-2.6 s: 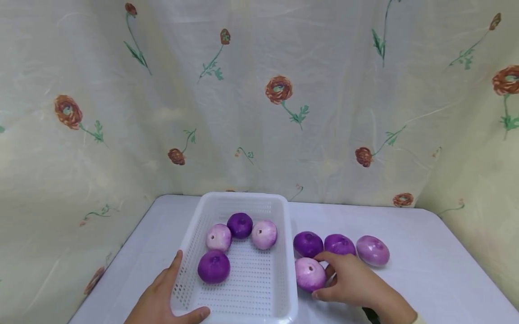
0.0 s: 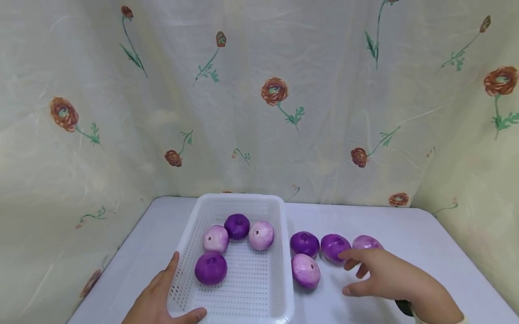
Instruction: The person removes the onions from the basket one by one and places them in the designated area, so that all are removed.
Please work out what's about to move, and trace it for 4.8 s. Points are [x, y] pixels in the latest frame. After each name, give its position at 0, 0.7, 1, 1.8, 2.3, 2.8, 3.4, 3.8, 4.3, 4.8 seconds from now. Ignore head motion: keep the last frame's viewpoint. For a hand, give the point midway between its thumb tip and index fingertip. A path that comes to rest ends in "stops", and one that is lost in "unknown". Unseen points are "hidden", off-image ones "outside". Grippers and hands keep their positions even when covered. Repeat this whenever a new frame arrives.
dark purple onion: [211, 268] [211, 268] [211, 268] [211, 268] [206, 270] [207, 273] [211, 274] [222, 265] [251, 245] [297, 243]
right hand: [341, 268] [337, 254] [314, 246] [242, 232] [217, 262] [219, 265] [224, 266] [233, 260] [256, 242] [296, 241]

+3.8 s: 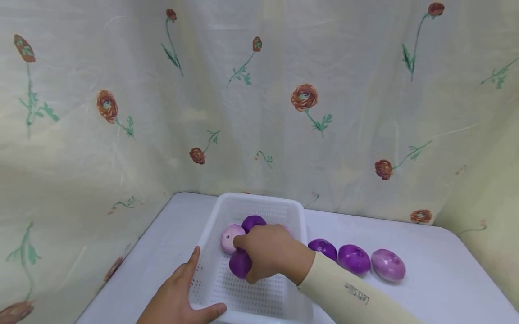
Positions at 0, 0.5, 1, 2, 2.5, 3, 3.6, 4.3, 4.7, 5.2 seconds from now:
dark purple onion: [241, 264] [273, 247] [320, 249] [369, 281] [359, 292] stops
right hand: [252, 260] [277, 245] [319, 247] [366, 276] [357, 286] [357, 285] [358, 282] [358, 287] [361, 285] [367, 275]

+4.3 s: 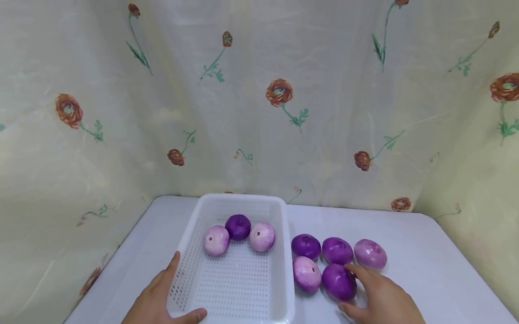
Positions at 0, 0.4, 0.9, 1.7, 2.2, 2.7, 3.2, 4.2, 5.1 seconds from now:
pale purple onion: [217, 240] [217, 240] [217, 240] [217, 240] [217, 240] [217, 240] [216, 243] [215, 240] [280, 246]
right hand: [341, 279] [344, 277] [349, 267] [335, 253] [292, 218] [243, 229] [228, 234] [228, 235] [286, 241]

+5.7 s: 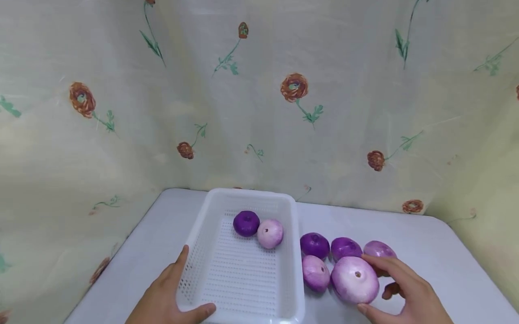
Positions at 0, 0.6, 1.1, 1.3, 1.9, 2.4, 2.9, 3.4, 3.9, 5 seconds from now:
pale purple onion: [355, 280] [397, 270] [407, 271] [405, 274] [390, 282] [391, 285] [391, 284] [391, 284] [379, 288] [379, 288]
right hand: [358, 272] [393, 265] [399, 265] [397, 267] [384, 276] [385, 279] [384, 276] [385, 277] [385, 275] [308, 223]

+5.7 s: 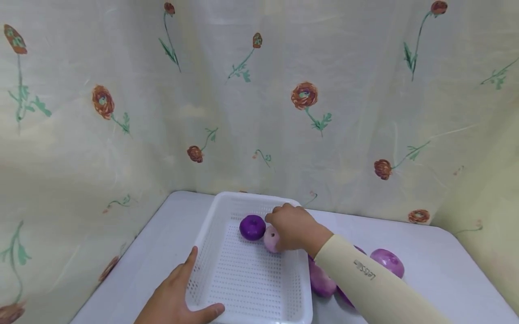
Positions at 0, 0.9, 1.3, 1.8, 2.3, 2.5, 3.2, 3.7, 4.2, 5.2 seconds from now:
pale purple onion: [273, 238] [272, 243] [271, 238] [303, 241] [355, 272] [361, 282] [344, 301] [338, 311] [338, 311] [342, 315]
right hand: [278, 229] [280, 237] [280, 235] [307, 238] [352, 266] [358, 273] [342, 294] [336, 301] stops

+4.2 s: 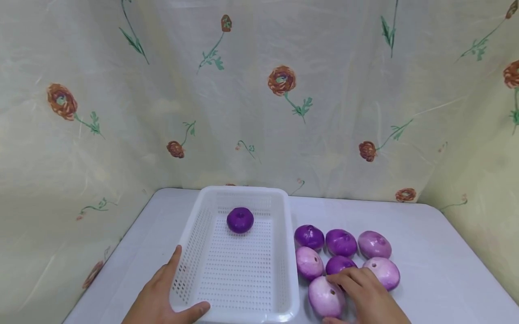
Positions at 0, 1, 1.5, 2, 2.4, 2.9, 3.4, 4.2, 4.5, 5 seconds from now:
right hand: [325, 288] [328, 289] [330, 286] [341, 271] [346, 265] [324, 228] [277, 202] [247, 210] [248, 216] [249, 221]

